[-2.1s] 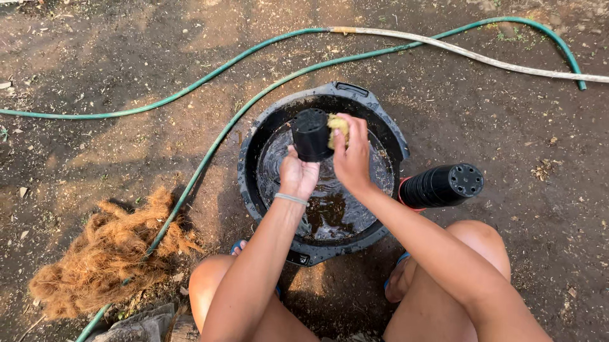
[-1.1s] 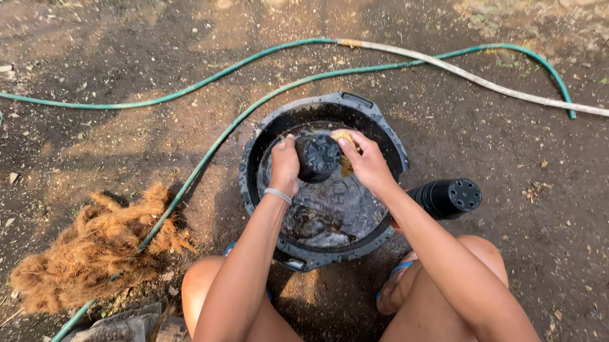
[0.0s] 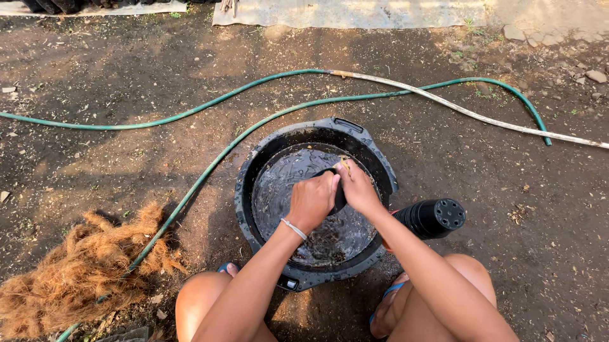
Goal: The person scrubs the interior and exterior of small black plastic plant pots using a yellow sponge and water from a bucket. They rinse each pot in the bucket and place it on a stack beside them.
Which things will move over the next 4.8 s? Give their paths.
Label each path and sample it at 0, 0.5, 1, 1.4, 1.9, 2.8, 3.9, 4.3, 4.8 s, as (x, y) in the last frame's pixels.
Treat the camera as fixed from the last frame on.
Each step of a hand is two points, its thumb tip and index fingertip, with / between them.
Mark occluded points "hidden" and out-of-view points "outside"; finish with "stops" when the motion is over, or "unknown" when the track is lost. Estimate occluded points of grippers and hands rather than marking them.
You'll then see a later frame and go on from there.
small black plastic plant pot: (334, 190) (322, 192) (329, 167) (324, 156) (305, 154) (337, 185) (308, 170) (307, 159) (306, 168)
yellow sponge: (344, 163) (330, 184) (351, 183) (354, 173) (350, 178) hidden (453, 136) (377, 142) (321, 164)
left hand: (338, 177)/(328, 185) (325, 173)/(317, 180) (336, 190)/(335, 178) (298, 157)/(316, 160) (278, 145)/(305, 143) (322, 168)/(331, 182) (290, 156)/(302, 167) (285, 145)/(306, 155) (289, 148)/(301, 154)
right hand: (339, 166)/(335, 167) (330, 178)/(330, 175) (344, 176)/(349, 178) (343, 168)/(347, 171) (338, 177)/(341, 165) (337, 192)/(335, 187) (455, 121)/(452, 121) (371, 149)/(383, 125) (329, 178)/(317, 163)

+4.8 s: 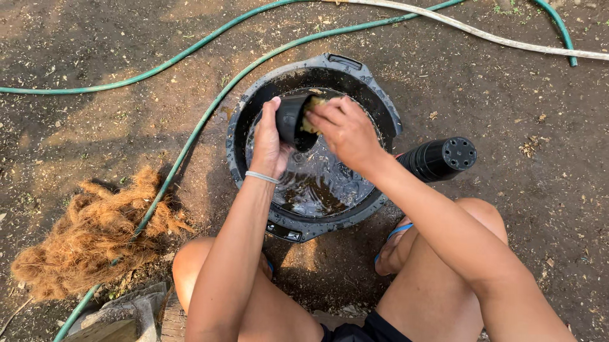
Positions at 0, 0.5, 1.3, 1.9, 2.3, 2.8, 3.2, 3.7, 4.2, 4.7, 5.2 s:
small black plastic plant pot: (297, 121) (303, 128) (293, 109) (279, 109) (299, 128) (288, 123) (305, 128) (307, 132) (301, 127) (302, 124) (297, 123)
yellow sponge: (312, 114) (316, 117) (342, 100) (350, 94) (317, 122) (301, 144) (327, 120) (324, 129) (324, 122) (322, 138) (318, 124)
left hand: (275, 99)/(290, 104) (283, 105)/(296, 111) (265, 96)/(283, 81) (258, 96)/(268, 88) (278, 100)/(294, 103) (261, 98)/(271, 90) (283, 99)/(307, 91) (293, 105)/(304, 107) (286, 101)/(304, 108) (280, 101)/(296, 98) (277, 89)/(304, 97)
right hand: (324, 130)/(307, 114) (327, 133)/(314, 120) (347, 115)/(348, 88) (354, 109)/(359, 83) (334, 137)/(321, 112) (308, 149)/(301, 134) (339, 128)/(326, 109) (327, 140)/(319, 123) (335, 137)/(320, 117) (324, 144)/(320, 126) (335, 139)/(324, 117)

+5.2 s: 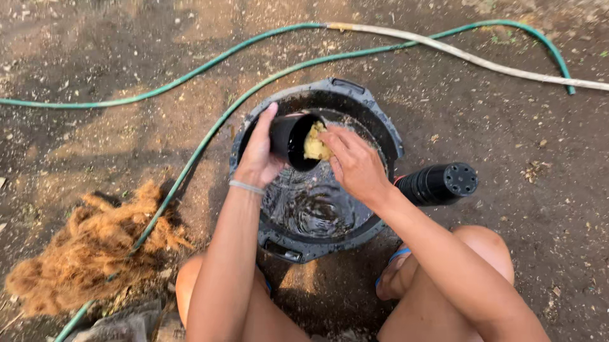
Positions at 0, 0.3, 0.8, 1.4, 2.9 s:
small black plastic plant pot: (297, 141) (298, 143) (295, 143) (307, 146) (316, 157)
yellow sponge: (317, 143) (320, 139) (307, 167) (311, 169) (313, 161)
left hand: (278, 109)/(304, 116) (280, 116)/(296, 122) (278, 121)/(289, 117) (290, 129)/(304, 124) (300, 133)/(316, 140)
right hand: (333, 157)/(323, 136) (330, 153)/(320, 129) (310, 171)/(301, 158) (308, 166)/(307, 164) (324, 170)/(324, 166)

